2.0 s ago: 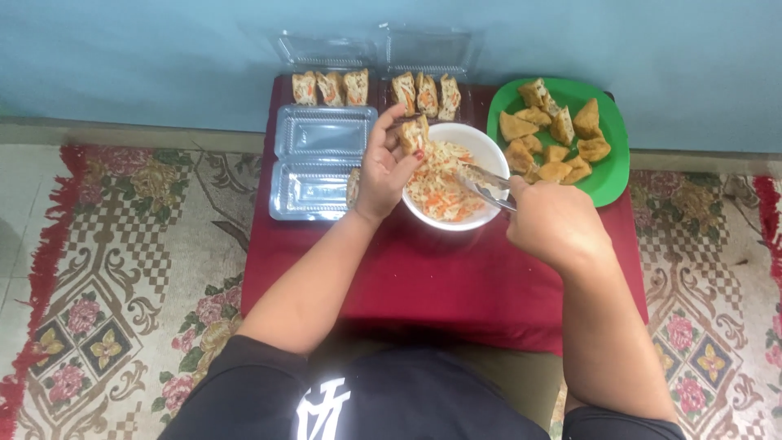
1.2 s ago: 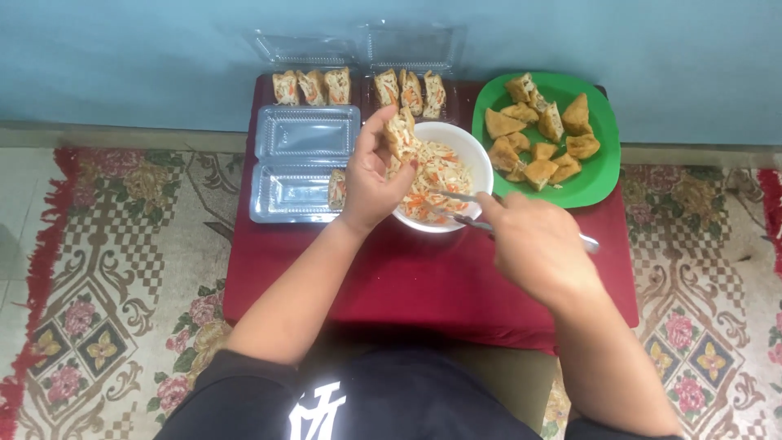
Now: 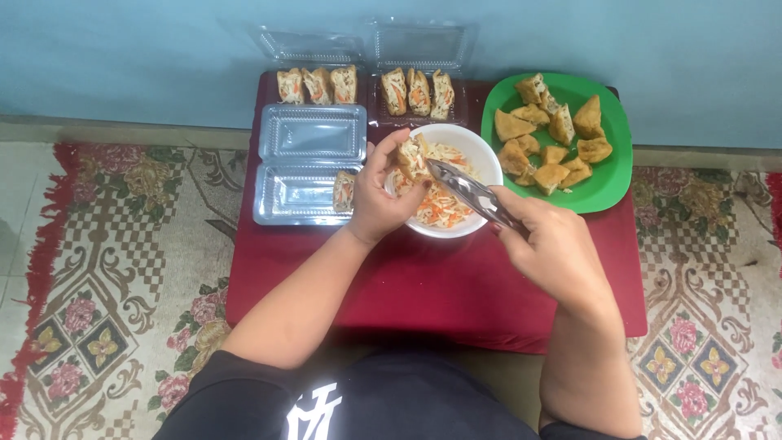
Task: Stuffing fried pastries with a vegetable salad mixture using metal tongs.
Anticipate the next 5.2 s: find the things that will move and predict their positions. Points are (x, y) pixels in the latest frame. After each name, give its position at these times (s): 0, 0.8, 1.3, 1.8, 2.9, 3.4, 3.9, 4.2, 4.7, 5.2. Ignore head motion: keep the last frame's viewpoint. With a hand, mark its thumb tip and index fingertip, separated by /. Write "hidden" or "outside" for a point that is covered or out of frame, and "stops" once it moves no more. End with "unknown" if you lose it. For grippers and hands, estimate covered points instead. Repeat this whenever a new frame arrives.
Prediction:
metal tongs: (475, 196) (484, 186) (487, 192) (489, 189) (481, 189) (485, 190) (502, 181) (505, 173) stops
left hand: (427, 185)/(407, 138) (425, 183)/(413, 134) (403, 171)/(401, 131) (417, 163)/(411, 126) (410, 170)/(430, 136) (421, 172)/(429, 137) (421, 179)/(427, 138) (413, 174)/(424, 144) (419, 167)/(426, 143) (412, 172)/(424, 148)
right hand: (502, 238)/(494, 195) (510, 233)/(506, 187) (512, 239)/(510, 193) (513, 238)/(511, 190) (501, 228)/(499, 187) (506, 234)/(506, 190) (495, 207)/(522, 166) stops

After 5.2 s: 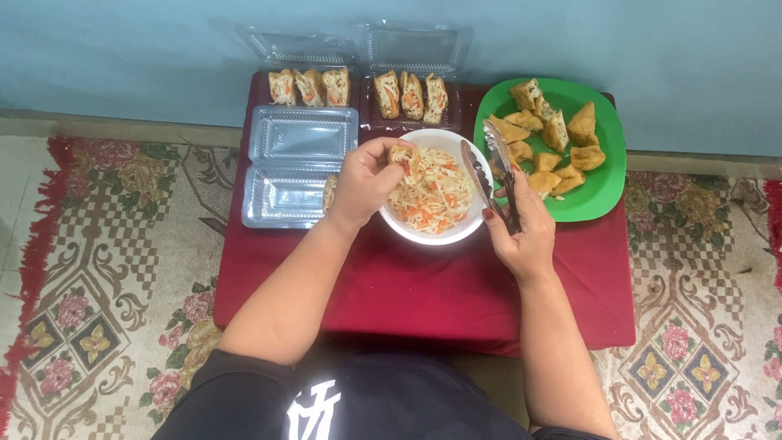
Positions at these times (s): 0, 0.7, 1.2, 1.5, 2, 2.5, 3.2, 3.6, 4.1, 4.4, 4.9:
metal tongs: (494, 175) (493, 176) (493, 177) (499, 176) (481, 196) (471, 196) (487, 189) (490, 187) (468, 204) (462, 203) (463, 180)
stuffed fried pastry: (402, 158) (399, 158) (406, 152) (400, 150) (397, 135) (396, 142) (395, 147) stops
left hand: (399, 172)/(411, 149) (399, 171)/(411, 151) (406, 177)/(413, 139) (398, 164)/(406, 135) (400, 159)/(400, 114) (412, 177)/(392, 115) (398, 179)/(389, 120) stops
right hand: (482, 207)/(513, 166) (481, 207)/(514, 165) (482, 208)/(514, 166) (492, 212)/(520, 170) (514, 216)/(504, 190) (510, 210)/(487, 184) (523, 222)/(505, 177) (525, 216)/(516, 175) (497, 228)/(487, 197) (492, 226)/(481, 200) (501, 211)/(482, 177)

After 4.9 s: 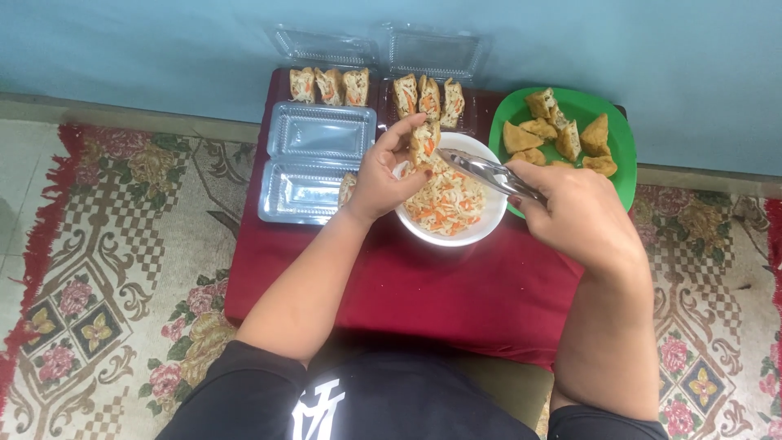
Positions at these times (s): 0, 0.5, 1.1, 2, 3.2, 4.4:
metal tongs: (492, 175) (487, 166) (512, 179) (500, 183) (490, 174) (488, 167)
left hand: (425, 177)/(423, 119) (425, 178)/(424, 120) (416, 162)/(419, 120) (415, 156)/(421, 119) (417, 166)/(413, 114) (425, 167)/(417, 116)
right hand: (529, 206)/(511, 173) (517, 198)/(507, 163) (549, 214)/(541, 164) (519, 222)/(523, 179) (515, 199)/(504, 168) (507, 203)/(503, 166)

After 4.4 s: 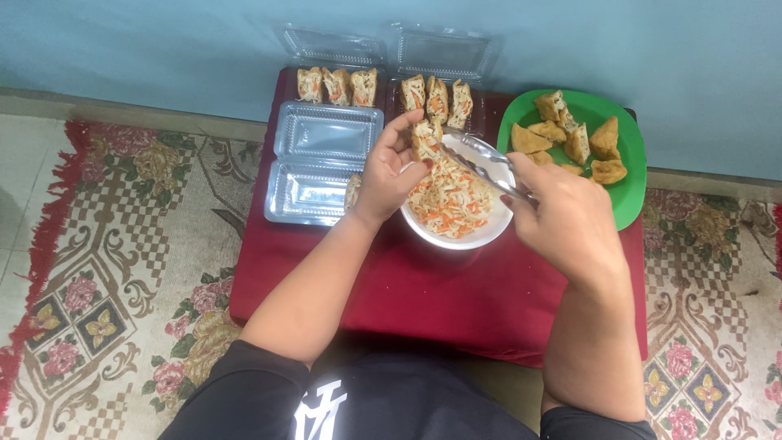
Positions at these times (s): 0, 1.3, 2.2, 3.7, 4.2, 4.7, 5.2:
metal tongs: (495, 170) (518, 159) stops
left hand: (430, 169)/(423, 117) (425, 153)/(428, 123) (430, 157)/(434, 125) (431, 153)/(430, 124) (427, 158)/(430, 122) stops
right hand: (514, 207)/(510, 169) (503, 178)/(540, 142) stops

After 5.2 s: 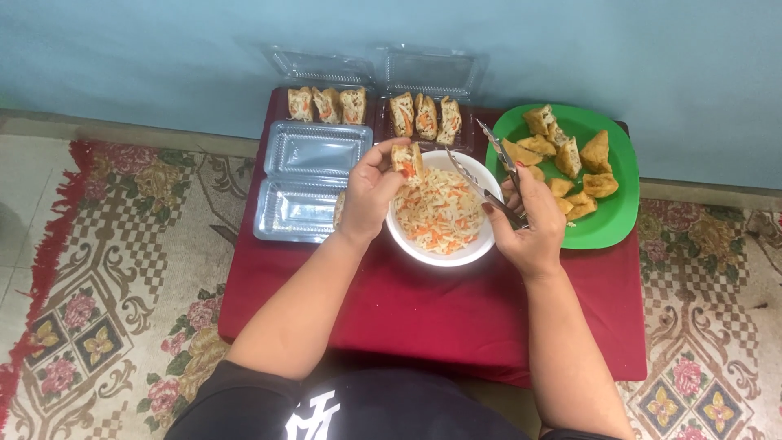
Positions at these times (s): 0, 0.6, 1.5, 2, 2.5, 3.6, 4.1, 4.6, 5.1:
metal tongs: (495, 177) (500, 200) (487, 199) (473, 197) (488, 193) (471, 185) (503, 183) (508, 183) (509, 189)
left hand: (404, 179)/(409, 142) (410, 179)/(406, 140) (404, 189)/(400, 134) (409, 186)/(397, 130) (405, 186)/(396, 130) (409, 181)/(396, 139) (400, 173)/(392, 141) (400, 178)/(395, 135) (400, 174)/(403, 132)
right hand: (484, 199)/(517, 164) (506, 221)/(511, 183) (511, 218)/(493, 189) (504, 219)/(478, 186) (529, 217)/(497, 188) (504, 217)/(488, 172) (544, 221)/(523, 162) (556, 228)/(530, 165) (563, 228)/(530, 172)

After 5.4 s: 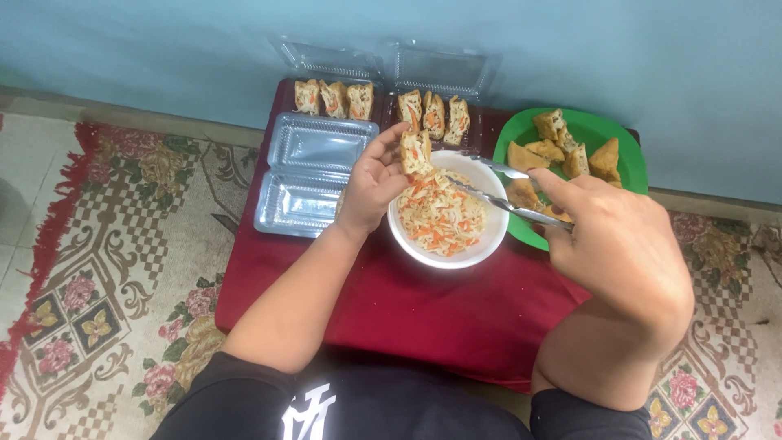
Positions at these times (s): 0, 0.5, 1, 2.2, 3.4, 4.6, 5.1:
metal tongs: (517, 191) (492, 192) (486, 191) (521, 195) (477, 232) (512, 188) (488, 184)
stuffed fried pastry: (415, 153) (415, 154) (416, 154) (414, 156) (397, 139) (421, 156) (422, 163)
left hand: (404, 183)/(407, 126) (406, 181)/(410, 129) (406, 182)/(410, 131) (410, 179)/(407, 133) (392, 164)/(385, 117) (415, 192)/(416, 127) (415, 194)/(421, 139)
right hand: (567, 231)/(540, 180) (535, 225)/(510, 183) (524, 220)/(499, 179) (580, 233)/(552, 180) (503, 263)/(499, 223) (552, 219)/(528, 177) (534, 216)/(505, 177)

